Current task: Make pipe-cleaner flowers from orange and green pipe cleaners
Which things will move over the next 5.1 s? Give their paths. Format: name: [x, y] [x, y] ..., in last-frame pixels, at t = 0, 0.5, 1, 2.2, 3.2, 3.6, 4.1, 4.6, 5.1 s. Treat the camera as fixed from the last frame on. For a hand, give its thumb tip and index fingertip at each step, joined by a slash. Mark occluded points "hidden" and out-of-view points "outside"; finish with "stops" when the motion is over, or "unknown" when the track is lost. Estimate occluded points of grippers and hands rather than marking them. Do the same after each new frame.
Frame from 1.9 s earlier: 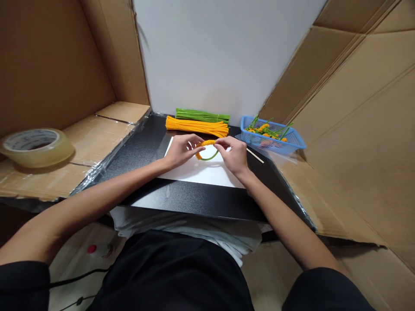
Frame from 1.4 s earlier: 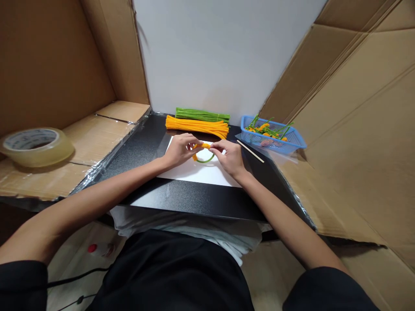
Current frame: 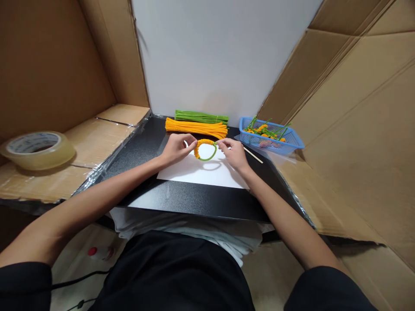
orange and green pipe-cleaner flower: [203, 143] [201, 150] [206, 154] [200, 149] [199, 140] [203, 141] [206, 145] stops
left hand: [197, 143]/[197, 145] [190, 149]/[190, 151] [186, 136]/[183, 144] [179, 144]/[179, 148] [198, 145]/[196, 143] [202, 143]/[199, 141] [203, 147]/[203, 146] [202, 152]/[204, 151] [202, 151]/[205, 148]
right hand: [218, 141]/[215, 144] [217, 149]/[216, 154] [219, 151]/[218, 157] [217, 154]/[218, 158] [214, 149]/[213, 151] [210, 148]/[208, 147] [207, 150]/[205, 143] [207, 150]/[203, 149] [208, 148]/[207, 146]

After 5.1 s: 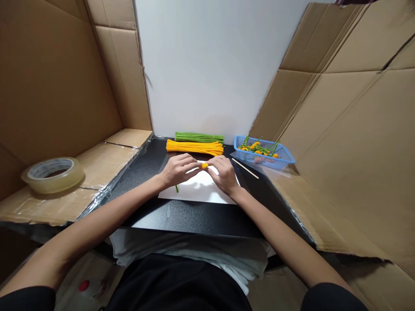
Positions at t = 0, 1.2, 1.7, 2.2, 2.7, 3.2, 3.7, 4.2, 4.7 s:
orange and green pipe-cleaner flower: [204, 166] [201, 163] [202, 164] [202, 166] [200, 166] [198, 174] [192, 173] stops
left hand: [200, 170]/[202, 167] [199, 168]/[204, 167] [196, 172]/[202, 174] [201, 168]/[202, 167] [206, 166]/[204, 164] [205, 162]/[202, 176] [199, 157]/[198, 167] [200, 156]/[192, 174] [201, 160]/[192, 171]
right hand: [205, 167]/[205, 165] [206, 169]/[203, 169] [205, 170]/[202, 171] [206, 168]/[205, 170] [205, 168]/[203, 169] [202, 169]/[201, 170] [197, 170]/[200, 173] [194, 175]/[195, 180] [194, 178]/[193, 182]

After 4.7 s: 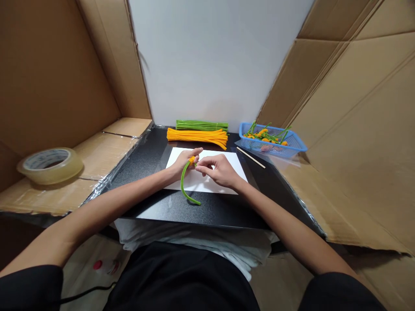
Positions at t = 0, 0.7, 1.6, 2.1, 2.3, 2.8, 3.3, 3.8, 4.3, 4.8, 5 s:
orange and green pipe-cleaner flower: [191, 161] [194, 160] [199, 158] [200, 159] [199, 159] [198, 159] [200, 162] [204, 159] [202, 154] stops
left hand: [203, 149]/[194, 161] [201, 145]/[194, 161] [208, 158]/[201, 161] [205, 165]/[201, 160] [204, 166]/[200, 161] [203, 165]/[200, 161] [209, 148]/[200, 158] [210, 152]/[200, 159] [208, 154]/[206, 156] [204, 157]/[208, 156] [204, 157]/[208, 157]
right hand: [196, 168]/[195, 173] [192, 164]/[195, 168] [203, 162]/[205, 165] [200, 163]/[205, 166] [201, 163]/[202, 166] [203, 165]/[201, 166] [206, 161]/[200, 163] [205, 160]/[204, 167] [206, 158]/[202, 161] stops

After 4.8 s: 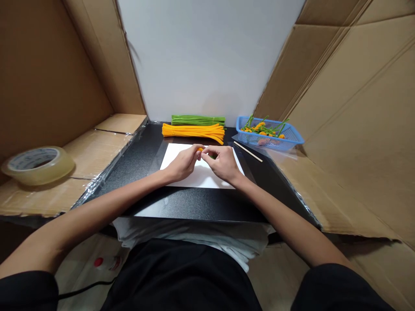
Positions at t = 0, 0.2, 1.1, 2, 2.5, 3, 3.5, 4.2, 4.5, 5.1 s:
orange and green pipe-cleaner flower: [200, 150] [201, 150] [197, 155] [199, 164] [199, 164] [197, 157] [202, 153] [199, 154] [198, 155] [197, 158]
left hand: [200, 153]/[204, 151] [201, 152]/[204, 152] [199, 157]/[197, 158] [202, 164]/[202, 157] [204, 159]/[200, 161] [204, 164]/[203, 158] [204, 159]/[200, 151] [204, 159]/[201, 154] [204, 160]/[201, 153] [203, 159]/[203, 160]
right hand: [201, 153]/[199, 159] [201, 153]/[200, 159] [211, 150]/[209, 139] [216, 144]/[215, 144] [204, 160]/[201, 160] [205, 155]/[204, 156] [211, 152]/[204, 152] [207, 154]/[204, 155] [205, 155]/[207, 152] [207, 156]/[208, 150]

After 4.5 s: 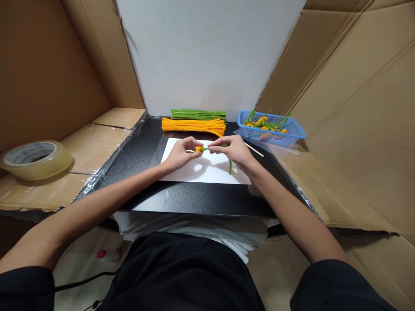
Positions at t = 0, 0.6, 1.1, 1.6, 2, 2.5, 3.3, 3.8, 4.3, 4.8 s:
orange and green pipe-cleaner flower: [199, 149] [198, 153] [197, 157] [196, 155] [195, 152] [195, 153] [200, 159] [200, 159] [202, 152] [200, 150]
left hand: [205, 155]/[201, 148] [203, 154]/[203, 155] [200, 158]/[204, 159] [199, 156]/[202, 156] [199, 155]/[202, 155] [200, 156]/[202, 154] [202, 158]/[201, 153] [203, 162]/[201, 154] [205, 159]/[202, 148] [208, 153]/[200, 147]
right hand: [206, 149]/[208, 147] [208, 151]/[209, 145] [212, 153]/[212, 154] [214, 150]/[216, 155] [216, 149]/[215, 154] [214, 149]/[210, 151] [211, 146]/[208, 148] [203, 156]/[198, 153] [205, 148]/[203, 149] [201, 149]/[201, 150]

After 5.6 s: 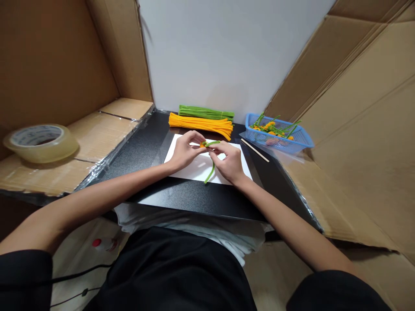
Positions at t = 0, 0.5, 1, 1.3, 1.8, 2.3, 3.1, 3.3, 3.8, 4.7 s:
orange and green pipe-cleaner flower: [204, 146] [206, 145] [210, 143] [210, 144] [208, 150] [206, 151] [208, 148] [209, 147] [209, 146] [213, 141]
left hand: [214, 148]/[204, 142] [212, 146]/[204, 142] [212, 145]/[210, 140] [210, 146]/[209, 143] [206, 147]/[207, 147] [205, 146]/[204, 147] [206, 145]/[205, 146] [206, 146]/[205, 147] [206, 143]/[204, 145] [217, 143]/[206, 149]
right hand: [210, 150]/[204, 149] [211, 150]/[206, 146] [210, 145]/[210, 141] [213, 145]/[210, 140] [207, 148]/[207, 145] [205, 151]/[206, 146] [207, 147]/[210, 146] [208, 147]/[211, 147] [211, 147]/[211, 148] [216, 143]/[215, 146]

